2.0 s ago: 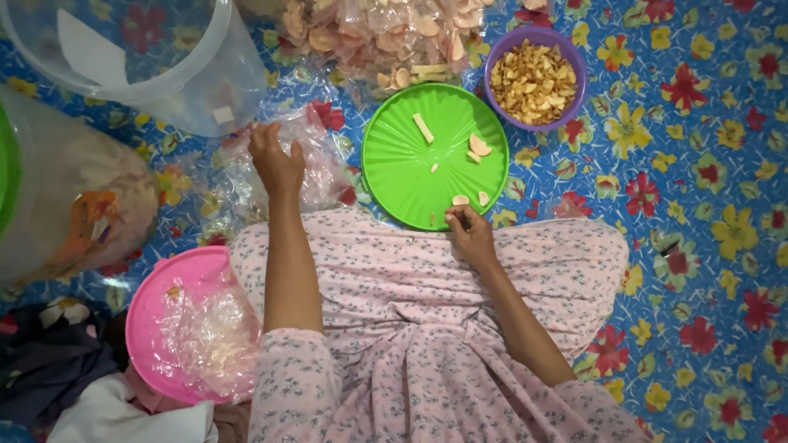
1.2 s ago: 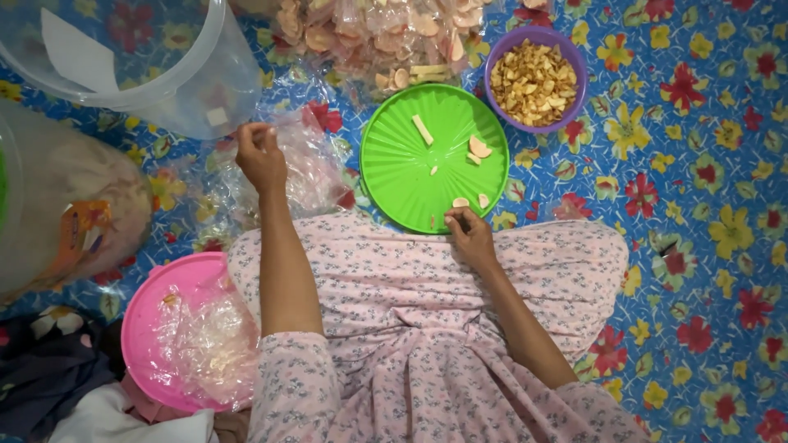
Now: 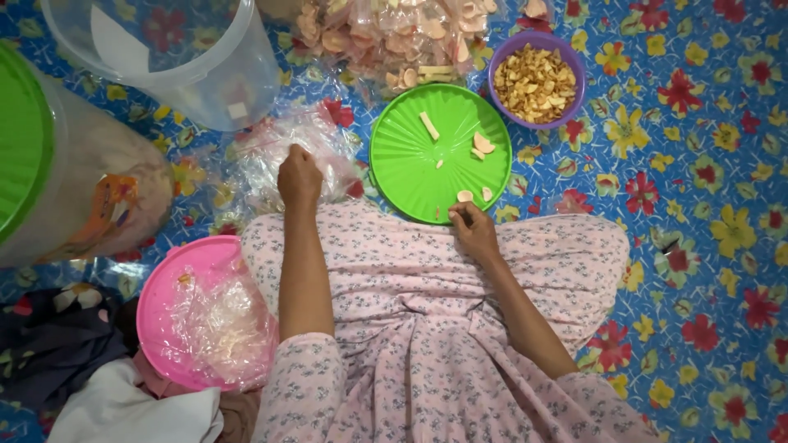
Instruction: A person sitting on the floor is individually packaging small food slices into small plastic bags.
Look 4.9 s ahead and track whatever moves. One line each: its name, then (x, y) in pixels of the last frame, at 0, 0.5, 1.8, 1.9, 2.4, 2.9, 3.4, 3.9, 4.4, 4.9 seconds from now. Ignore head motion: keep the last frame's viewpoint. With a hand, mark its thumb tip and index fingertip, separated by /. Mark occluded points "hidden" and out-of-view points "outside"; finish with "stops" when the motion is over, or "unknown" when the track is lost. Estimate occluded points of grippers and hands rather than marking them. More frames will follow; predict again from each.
small clear plastic bag: hidden (343, 156) (442, 191) (443, 188) (440, 197) (430, 200) (440, 217) stops
left hand: (307, 160)/(307, 162) (341, 162)/(333, 142) (345, 150)/(318, 133) (384, 159)/(371, 134) (428, 197)/(424, 179) (410, 187)/(399, 165) (444, 214)/(440, 206) (440, 212)/(440, 209) stops
right hand: (451, 215)/(450, 212) (449, 214)/(449, 209) (465, 192)/(463, 187) (466, 193)/(463, 190) (459, 202)/(458, 199) (451, 209)/(450, 206) (440, 217)/(444, 215) (440, 217)/(443, 215) (442, 210)/(445, 211) (446, 210)/(451, 210)

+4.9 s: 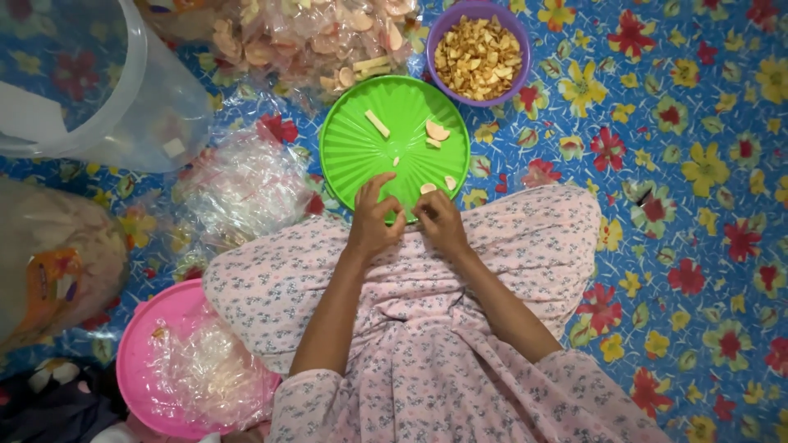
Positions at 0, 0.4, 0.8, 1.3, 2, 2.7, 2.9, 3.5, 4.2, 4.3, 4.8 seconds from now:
small clear plastic bag: (408, 218) (405, 220) (403, 212) (404, 210) (404, 203) (396, 197) (399, 197) (398, 203) stops
round pink slice: (428, 188) (428, 188) (428, 188) (428, 188) (428, 188) (428, 196) (423, 198) (412, 196) (406, 198) (405, 199) (400, 201)
left hand: (402, 214)/(397, 213) (405, 218)/(400, 216) (390, 211)/(392, 200) (402, 220)/(401, 199) (399, 211)/(397, 202) (392, 199)/(390, 193) (393, 201)/(392, 194) (397, 206)/(393, 201) (399, 208)/(393, 199) (400, 209)/(392, 195) (403, 211)/(399, 195)
right hand: (412, 210)/(416, 210) (414, 220)/(403, 220) (424, 220)/(414, 220) (417, 221)/(409, 208) (417, 214)/(408, 205) (425, 195)/(431, 189) (417, 197)/(423, 193) (406, 195)/(414, 190) (410, 197)/(411, 190) (408, 199)/(411, 191) (404, 202)/(407, 193)

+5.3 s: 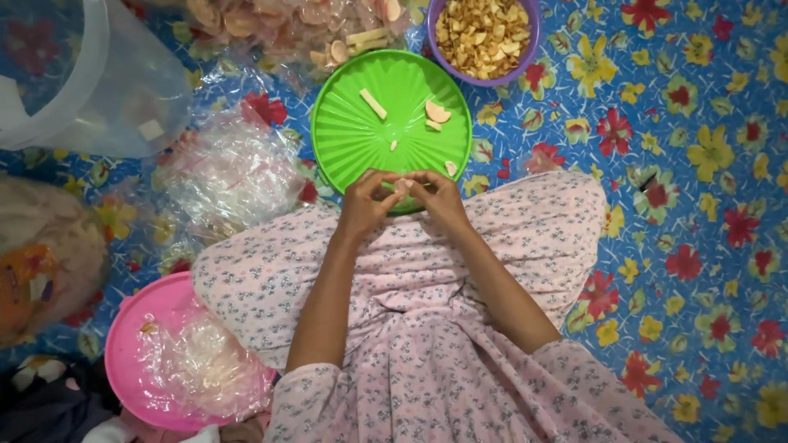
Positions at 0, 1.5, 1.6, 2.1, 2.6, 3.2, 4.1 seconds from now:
small clear plastic bag: (400, 191) (403, 200) (403, 199) (387, 175) (388, 165) (388, 168) (401, 197)
round pink slice: (401, 186) (395, 197) (395, 197) (380, 179) (382, 172) (382, 173) hidden
large pink slice: (437, 112) (437, 112) (437, 112) (437, 112) (436, 110) (433, 131) (408, 195)
left hand: (403, 200)/(401, 180) (402, 209)/(399, 187) (400, 210)/(398, 189) (386, 187)/(380, 170) (387, 176)/(379, 160) (389, 176)/(380, 161) (398, 207)/(396, 188)
right hand: (404, 185)/(406, 177) (410, 197)/(421, 170) (409, 196)/(420, 171) (442, 160)/(446, 150) (446, 118)/(448, 104) (438, 149)/(444, 142) (418, 200)/(420, 191)

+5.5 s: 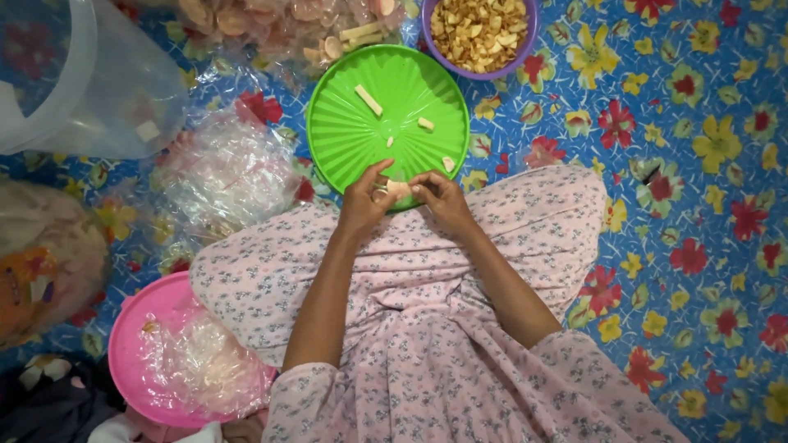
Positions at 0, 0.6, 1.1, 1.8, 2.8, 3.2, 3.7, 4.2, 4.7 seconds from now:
small clear plastic bag: (396, 192) (396, 194) (398, 201) (398, 207) (398, 195) (400, 190) (401, 196) (402, 211) (423, 220)
large pink slice: (399, 190) (396, 191) (397, 198) (396, 202) (397, 193) (402, 184) (402, 188) (401, 204) (423, 212)
left hand: (399, 198)/(393, 159) (399, 198)/(393, 156) (402, 199)/(393, 181) (401, 204)/(388, 198) (394, 187)/(392, 182) (401, 205)/(394, 175) (399, 205)/(391, 179) (394, 216)/(389, 211) (416, 228)/(409, 225)
right hand: (410, 191)/(409, 185) (406, 194)/(406, 188) (408, 201)/(409, 189) (400, 217)/(399, 195) (402, 191)/(408, 179) (412, 176)/(415, 170) (414, 192)/(418, 183) (414, 210)/(417, 201) (442, 217)/(443, 208)

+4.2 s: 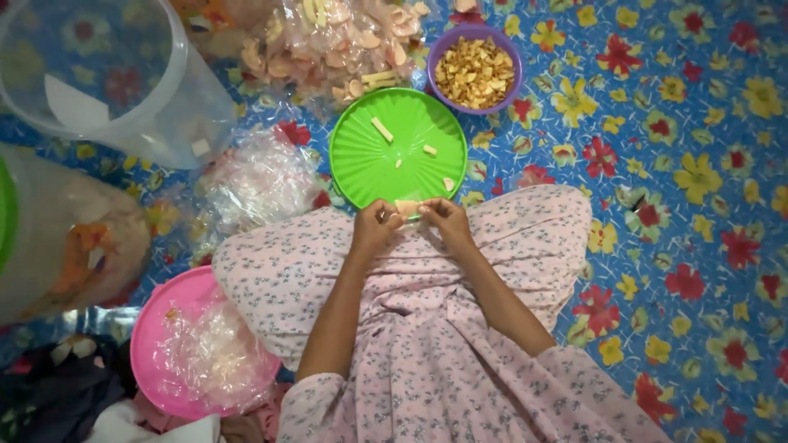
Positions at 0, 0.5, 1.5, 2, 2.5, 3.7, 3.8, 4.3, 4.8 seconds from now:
small clear plastic bag: (409, 214) (426, 218) (465, 231) (447, 242) (433, 187) (383, 123) (385, 124) (400, 146) (413, 156)
large pink slice: (408, 208) (426, 210) (465, 224) (446, 234) (432, 180) (372, 128) (373, 128) (391, 147) (401, 153)
small pink slice fragment: (448, 183) (448, 183) (448, 183) (448, 183) (448, 183) (448, 183) (448, 183) (446, 179) (443, 159)
left hand: (402, 219)/(397, 215) (419, 225)/(413, 222) (467, 240)/(454, 238) (442, 244)/(436, 247) (427, 191)/(420, 181) (375, 130)/(372, 112) (377, 130)/(373, 112) (397, 148)/(395, 130) (411, 156)/(411, 136)
right hand: (419, 211)/(422, 205) (443, 215)/(443, 208) (486, 224)/(489, 219) (471, 231)/(472, 228) (458, 177)/(461, 173) (446, 149)/(449, 139) (447, 174)/(450, 159) (441, 184)/(443, 176) (439, 155)/(447, 149)

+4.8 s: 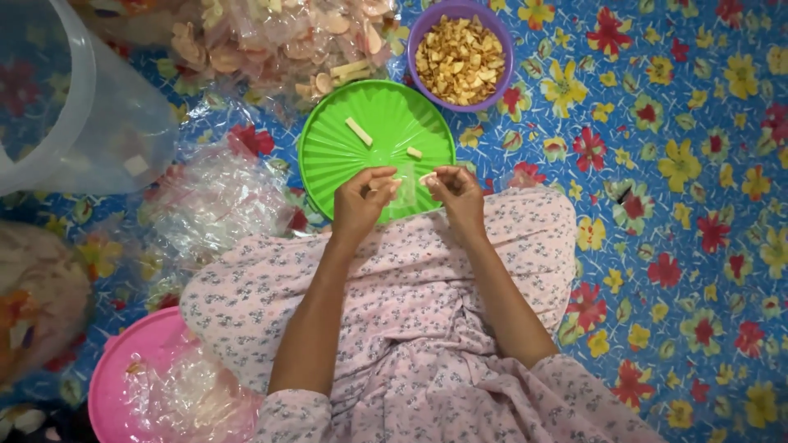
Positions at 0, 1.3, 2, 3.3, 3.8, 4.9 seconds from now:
small clear plastic bag: (400, 188) (392, 178) (391, 180) (397, 199) (399, 201) (398, 206)
short pale yellow stick: (414, 153) (414, 153) (416, 169) (414, 196) (407, 197) (400, 197)
left hand: (397, 188)/(396, 165) (395, 185)/(386, 160) (392, 186)/(384, 157) (400, 206)/(397, 176) (406, 208)/(403, 175) (405, 208)/(399, 191)
right hand: (426, 180)/(435, 170) (420, 167)/(419, 161) (415, 178)/(414, 167) (418, 202)/(417, 194) (417, 199)/(413, 195) (405, 207)/(415, 190)

